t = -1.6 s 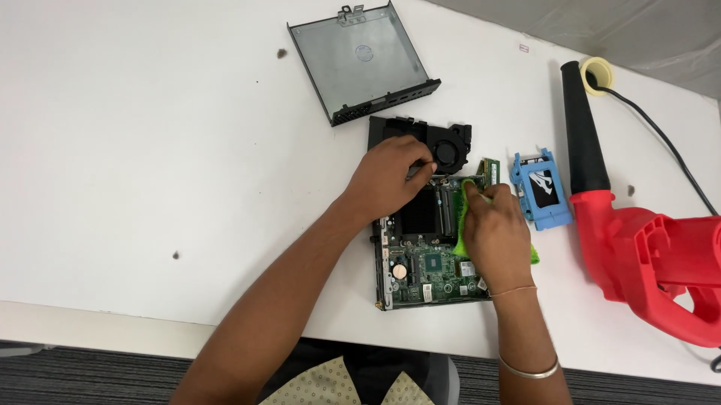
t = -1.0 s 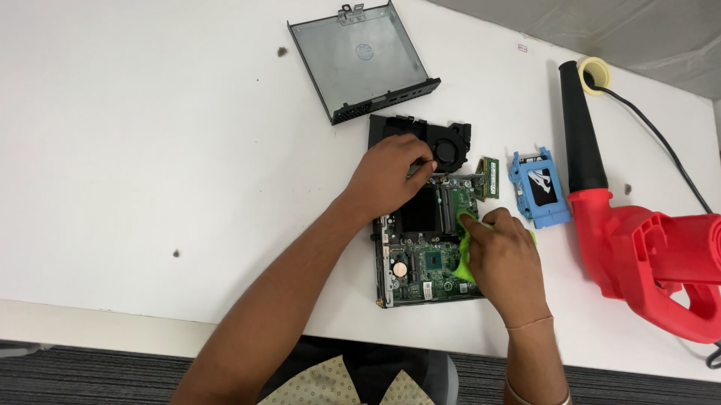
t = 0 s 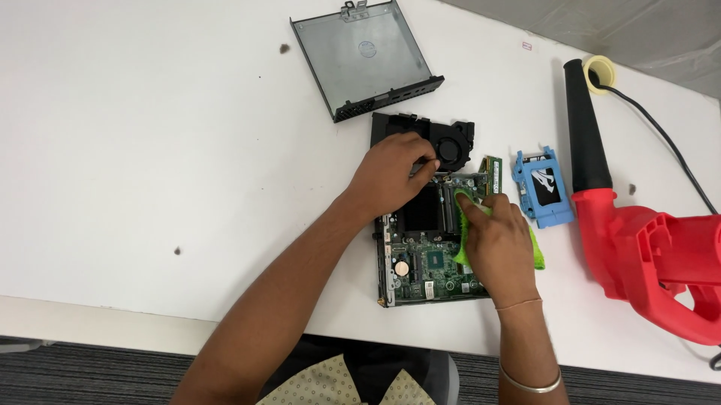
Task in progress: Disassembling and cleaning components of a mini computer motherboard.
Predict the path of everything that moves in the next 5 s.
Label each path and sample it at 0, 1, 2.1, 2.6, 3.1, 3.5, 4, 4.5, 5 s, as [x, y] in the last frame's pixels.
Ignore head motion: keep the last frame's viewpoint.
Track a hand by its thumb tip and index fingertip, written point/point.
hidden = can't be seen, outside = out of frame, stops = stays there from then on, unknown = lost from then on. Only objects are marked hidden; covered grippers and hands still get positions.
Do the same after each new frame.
green cleaning cloth: [479, 231] [478, 245] [485, 238] [481, 229] [487, 253] [492, 231] [492, 234] [499, 252] [518, 250]
right hand: [475, 221]/[459, 196] [485, 236]/[470, 211] [480, 232]/[460, 207] [485, 221]/[463, 197] [495, 250]/[473, 225] [504, 219]/[481, 197] [502, 221]/[479, 200] [503, 246]/[494, 225] [480, 241]/[471, 218]

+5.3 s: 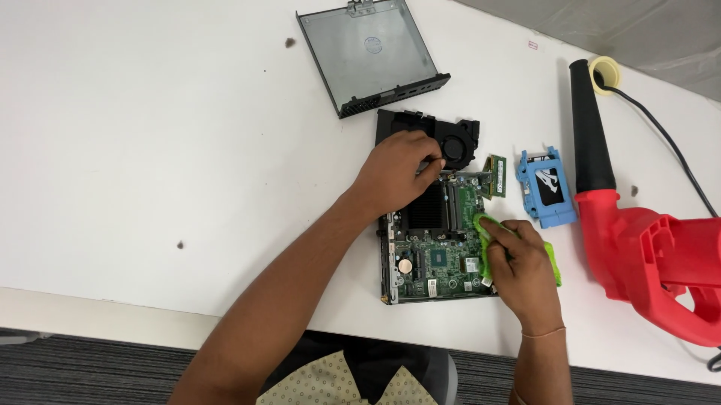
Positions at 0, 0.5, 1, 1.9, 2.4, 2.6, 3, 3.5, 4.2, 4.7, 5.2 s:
green cleaning cloth: [507, 250] [513, 253] [521, 248] [520, 256] [526, 271] [516, 270] [519, 266] [515, 264] [514, 260] [514, 265] [509, 265]
right hand: [494, 242]/[483, 220] [525, 243]/[516, 228] [479, 251]/[477, 232] [473, 261]/[473, 242] [534, 261]/[531, 243] [529, 271]/[515, 243] [508, 275]/[484, 250] [505, 277]/[479, 252] [502, 272]/[476, 247] [501, 279]/[475, 254] [492, 287]/[464, 259]

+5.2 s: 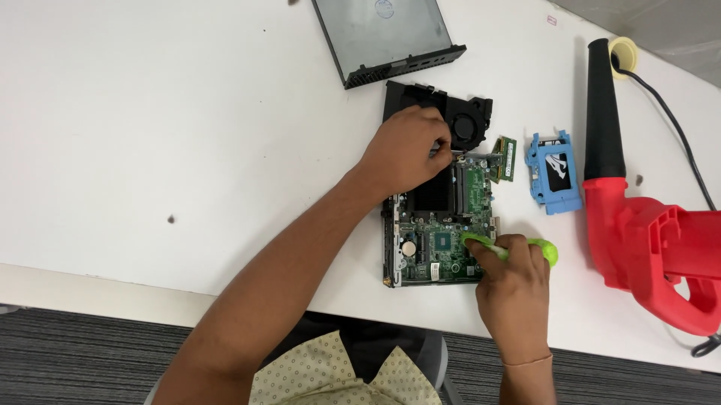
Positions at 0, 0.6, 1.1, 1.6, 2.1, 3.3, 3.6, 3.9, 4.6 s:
green cleaning cloth: [516, 250] [519, 249] [512, 253] [542, 285] [517, 270] [513, 280] [512, 282] [519, 279] [522, 277]
right hand: [496, 271]/[470, 241] [496, 266]/[472, 240] [513, 253]/[500, 236] [585, 275]/[573, 271] [502, 260]/[500, 243] [484, 282]/[477, 262] [478, 293]/[465, 275] [480, 288]/[475, 275] [483, 276]/[486, 275]

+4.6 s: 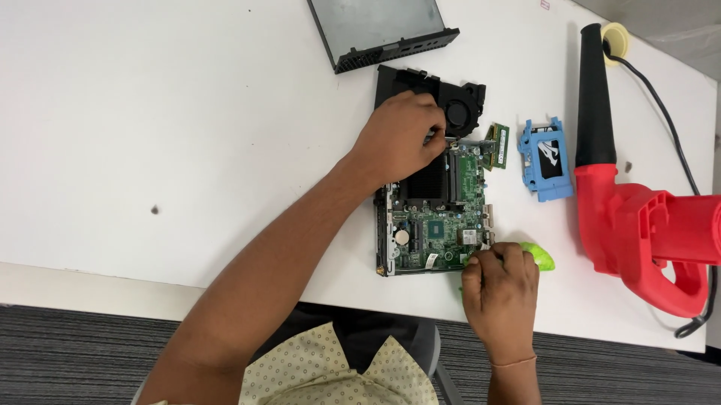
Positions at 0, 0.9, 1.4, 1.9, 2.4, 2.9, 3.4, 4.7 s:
green cleaning cloth: [513, 263] [505, 258] [531, 253] [501, 237] [492, 232] stops
right hand: [474, 262]/[477, 261] [451, 265]/[463, 241] [533, 263]/[525, 237] [467, 256]/[454, 228] [451, 255]/[438, 226] [445, 261]/[430, 235] [455, 255]/[435, 226] [420, 262]/[435, 227]

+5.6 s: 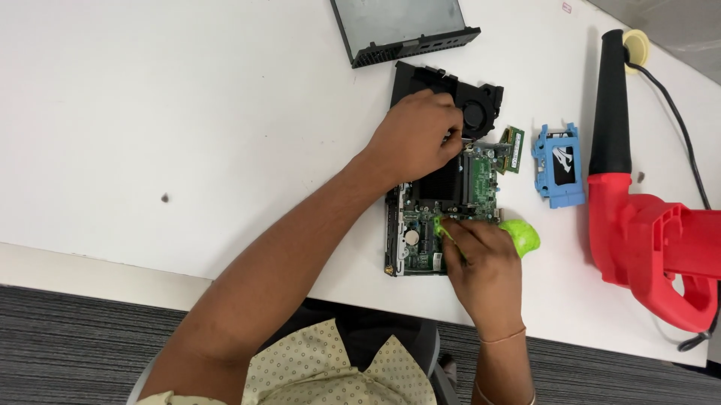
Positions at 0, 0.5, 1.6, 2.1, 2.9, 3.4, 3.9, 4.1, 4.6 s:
green cleaning cloth: [504, 237] [503, 239] [606, 270] [497, 250] [502, 262] [501, 254] [493, 246] [490, 245] [485, 239]
right hand: [447, 238]/[445, 222] [447, 261]/[437, 248] [652, 257]/[667, 258] [451, 268]/[443, 256] [470, 266]/[471, 256] [465, 254]/[464, 245] [459, 243]/[459, 230] [465, 248]/[461, 237] [457, 236]/[456, 224]

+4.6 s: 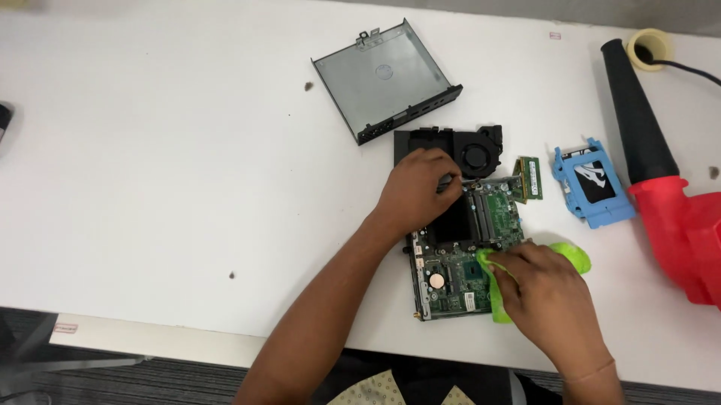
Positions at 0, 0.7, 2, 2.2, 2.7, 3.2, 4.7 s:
green cleaning cloth: [526, 275] [554, 295] [518, 284] [519, 287] [518, 288] [504, 282] [502, 279]
right hand: [494, 275]/[492, 263] [538, 314]/[535, 297] [464, 282]/[458, 271] [468, 301]/[459, 285] [469, 293]/[464, 282] [461, 269]/[456, 258] [470, 286]/[450, 261]

